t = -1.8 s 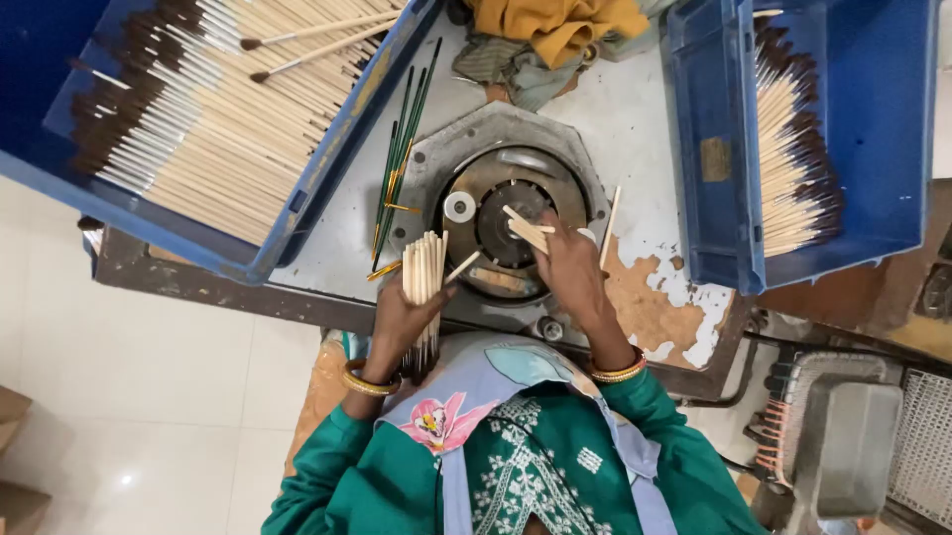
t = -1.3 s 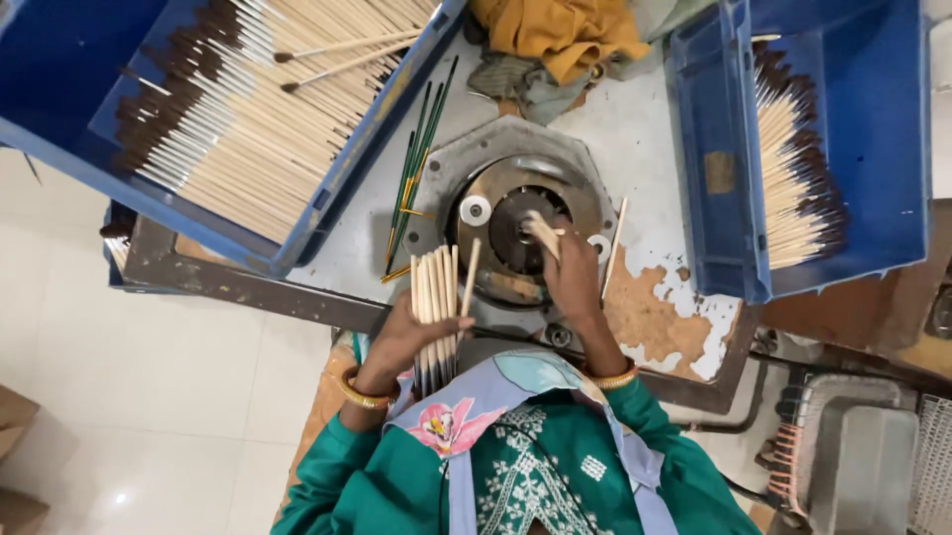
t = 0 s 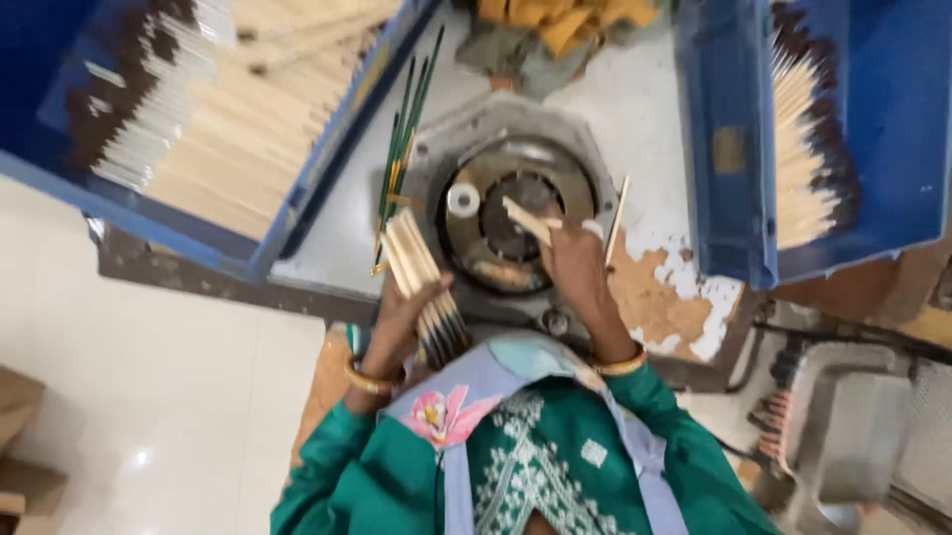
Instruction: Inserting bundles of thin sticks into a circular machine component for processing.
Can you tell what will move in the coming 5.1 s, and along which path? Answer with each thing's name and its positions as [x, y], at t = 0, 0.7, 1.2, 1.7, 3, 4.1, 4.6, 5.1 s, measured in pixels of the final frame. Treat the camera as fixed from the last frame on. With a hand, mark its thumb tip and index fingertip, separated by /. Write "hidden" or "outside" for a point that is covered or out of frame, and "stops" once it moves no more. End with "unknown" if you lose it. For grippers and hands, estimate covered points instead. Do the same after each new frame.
large bundle of wooden paintbrushes: [422, 282] [438, 298] [426, 292] [434, 302] [435, 296] [427, 292] [433, 296] [428, 286]
small bunch of wooden paintbrushes: [531, 223] [529, 276] [538, 234] [539, 231] [553, 258] [549, 228] [543, 236] [530, 226]
left hand: [442, 282]/[424, 261] [470, 319]/[463, 298] [443, 283]/[438, 266] [452, 301]/[445, 278] [466, 311]/[455, 276] [452, 288]/[448, 276] [447, 278]/[448, 270] [444, 280]/[443, 270]
right hand: [543, 250]/[546, 224] [549, 268]/[544, 252] [547, 252]/[544, 227] [547, 241]/[555, 210] [544, 253]/[543, 232] [547, 245]/[548, 227] [561, 255]/[564, 216] [536, 242]/[553, 207]

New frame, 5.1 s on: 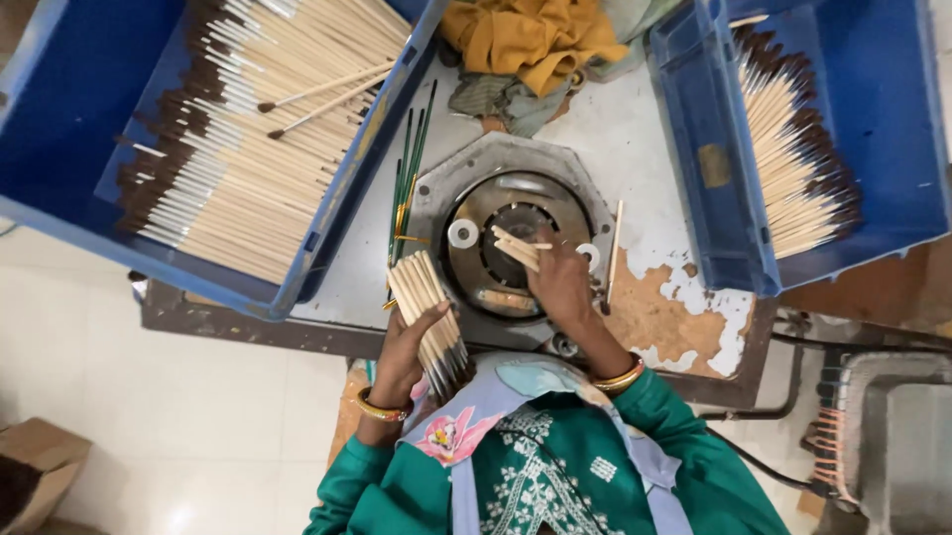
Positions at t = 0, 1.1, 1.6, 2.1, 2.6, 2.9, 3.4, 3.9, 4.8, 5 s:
large bundle of wooden paintbrushes: [428, 315] [425, 320] [454, 322] [431, 328] [434, 325] [435, 315] [430, 323] [455, 326] [432, 324] [438, 324]
small bunch of wooden paintbrushes: [521, 250] [520, 257] [501, 319] [527, 260] [544, 276] [579, 283] [527, 262] [498, 327] [527, 259] [515, 298]
left hand: [442, 308]/[441, 299] [434, 302]/[436, 296] [481, 338]/[476, 313] [445, 316]/[440, 300] [462, 330]/[449, 297] [458, 314]/[454, 306] [442, 306]/[442, 297] [479, 340]/[476, 313] [450, 318]/[446, 304] [469, 331]/[459, 316]
right hand: [529, 264]/[540, 230] [528, 260]/[542, 225] [507, 332]/[505, 315] [537, 276]/[540, 236] [532, 266]/[537, 246] [544, 303]/[540, 289] [536, 269]/[542, 246] [512, 331]/[503, 293] [535, 264]/[534, 241] [519, 292]/[525, 266]

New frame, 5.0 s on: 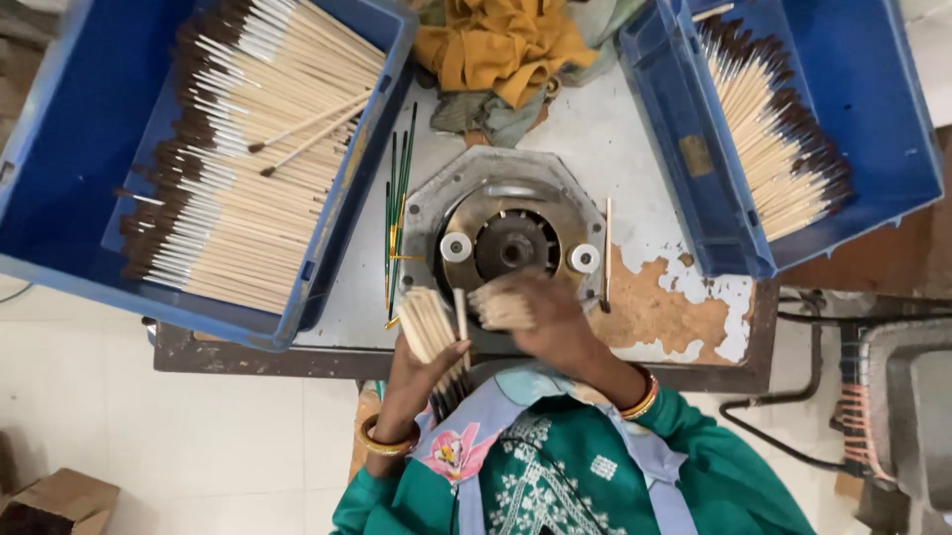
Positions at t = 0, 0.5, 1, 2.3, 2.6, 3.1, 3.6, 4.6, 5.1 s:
large bundle of wooden paintbrushes: [433, 342] [438, 337] [411, 346] [232, 76] [219, 120] [223, 43] [180, 114] [432, 338] [401, 360]
small bunch of wooden paintbrushes: [504, 309] [518, 276] [503, 274] hidden hidden hidden hidden hidden hidden
left hand: [464, 346]/[453, 332] [453, 339]/[443, 316] [428, 338]/[429, 326] [266, 82]/[274, 33] [265, 116]/[259, 116] [244, 70]/[206, 15] [216, 106]/[174, 85] [456, 339]/[446, 301] [404, 340]/[398, 317]
right hand: [507, 304]/[510, 278] [529, 288]/[528, 251] [517, 280]/[516, 244] [738, 193]/[747, 199] [745, 195]/[754, 201] [739, 196]/[748, 203] [737, 187]/[743, 196] [455, 332]/[471, 307] [539, 279]/[532, 269]

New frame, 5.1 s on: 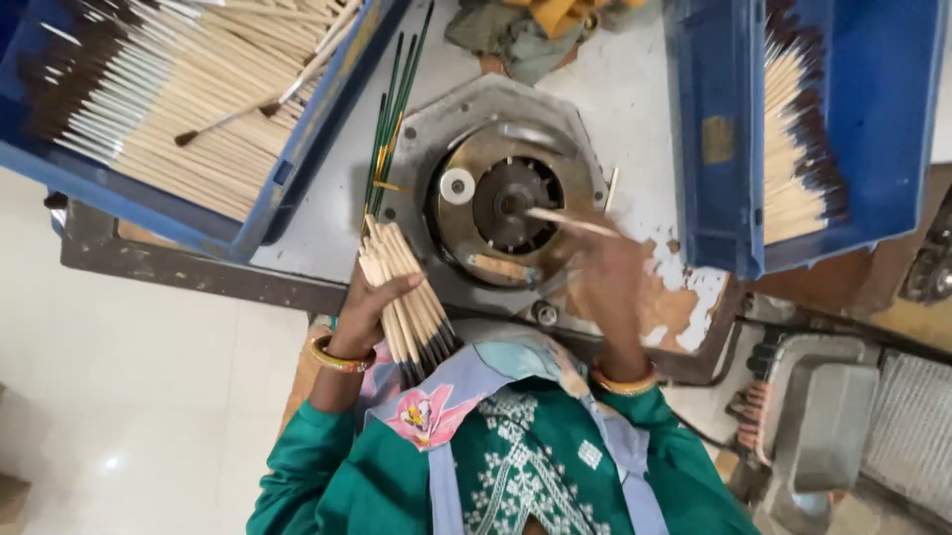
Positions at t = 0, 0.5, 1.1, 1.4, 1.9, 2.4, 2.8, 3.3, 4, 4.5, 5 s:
large bundle of wooden paintbrushes: [405, 297] [393, 303] [426, 291] [395, 296] [417, 297] [410, 285] [404, 300] [437, 296] [418, 300] [446, 296] [411, 302]
small bunch of wooden paintbrushes: [573, 224] [521, 217] [527, 265] [521, 220] [527, 221] [581, 239] [520, 226] [489, 285] [518, 225] [496, 290] [520, 230]
left hand: [412, 277]/[404, 252] [402, 276]/[391, 244] [460, 305]/[453, 260] [388, 255]/[391, 232] [438, 283]/[426, 249] [436, 281]/[419, 252] [421, 284]/[409, 255] [469, 305]/[462, 274] [436, 283]/[427, 252] [468, 312]/[458, 273] [422, 273]/[408, 247]
right hand: [566, 235]/[561, 224] [513, 219]/[522, 217] [525, 287]/[497, 277] [532, 237]/[532, 208] [528, 234]/[523, 211] [583, 254]/[564, 228] [523, 237]/[537, 212] [489, 306]/[481, 280] [522, 238]/[535, 219] [498, 304]/[495, 274] [529, 249]/[530, 216]

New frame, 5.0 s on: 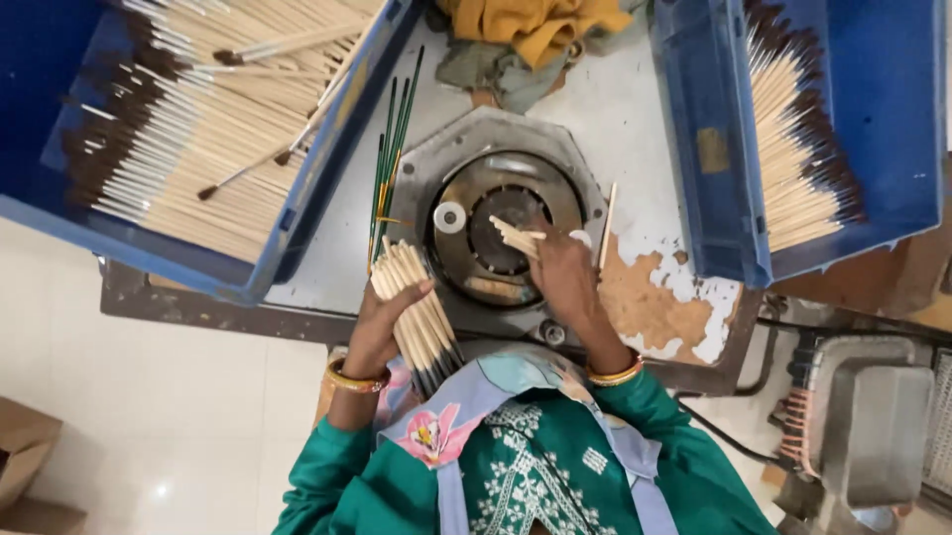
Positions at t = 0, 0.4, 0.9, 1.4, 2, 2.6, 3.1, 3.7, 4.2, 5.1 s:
large bundle of wooden paintbrushes: [415, 312] [421, 308] [434, 318] [424, 308] [428, 300] [414, 317] [419, 302] [413, 313] [430, 314] [421, 308]
small bunch of wooden paintbrushes: [519, 238] [524, 230] [518, 243] [514, 234] [595, 252] [516, 233] [537, 273] [509, 231] [504, 285] [522, 245]
left hand: [424, 283]/[411, 258] [436, 297]/[423, 263] [453, 294]/[440, 263] [438, 299]/[426, 268] [451, 292]/[440, 264] [429, 301]/[416, 271] [450, 309]/[438, 273] [426, 293]/[414, 267] [469, 313]/[457, 270] [444, 297]/[423, 252]
right hand: [529, 255]/[529, 223] [526, 243]/[527, 229] [542, 254]/[537, 235] [528, 249]/[533, 221] [575, 251]/[578, 246] [528, 246]/[535, 212] [540, 287]/[528, 265] [519, 245]/[530, 211] [514, 295]/[487, 273] [522, 253]/[521, 227]

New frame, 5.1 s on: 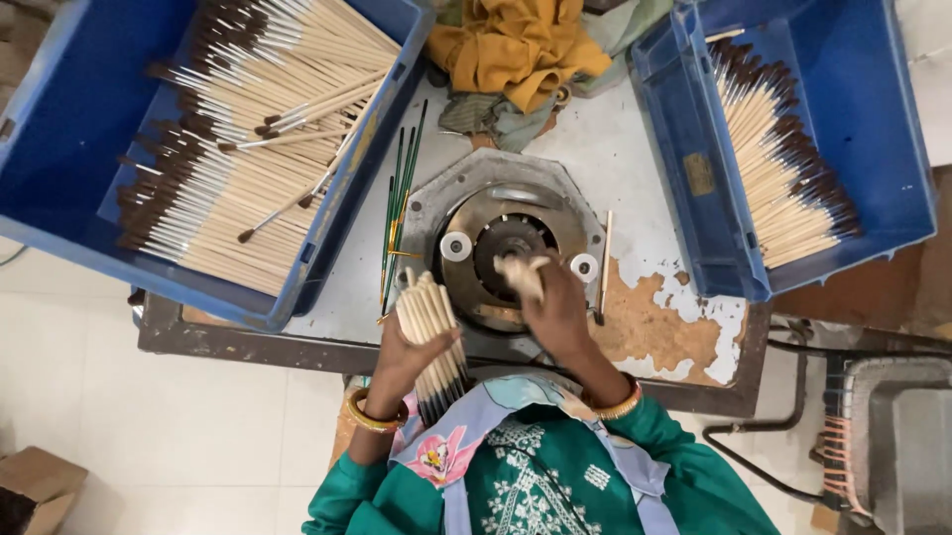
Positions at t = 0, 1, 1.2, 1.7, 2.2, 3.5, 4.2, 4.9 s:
small bunch of wooden paintbrushes: [522, 275] [507, 261] [514, 294] [515, 270] [515, 266] [532, 289] [518, 285] [539, 280]
left hand: [452, 327]/[432, 286] [447, 329]/[436, 305] [455, 334]/[441, 299] [456, 330]/[441, 291] [450, 332]/[437, 305] [463, 344]/[444, 305] [437, 326]/[428, 304] [465, 330]/[461, 301]
right hand: [523, 283]/[520, 259] [516, 276]/[522, 251] [506, 301]/[506, 275] [536, 282]/[528, 259] [520, 280]/[520, 247] [520, 294]/[518, 272] [527, 296]/[527, 261] [514, 298]/[521, 294]

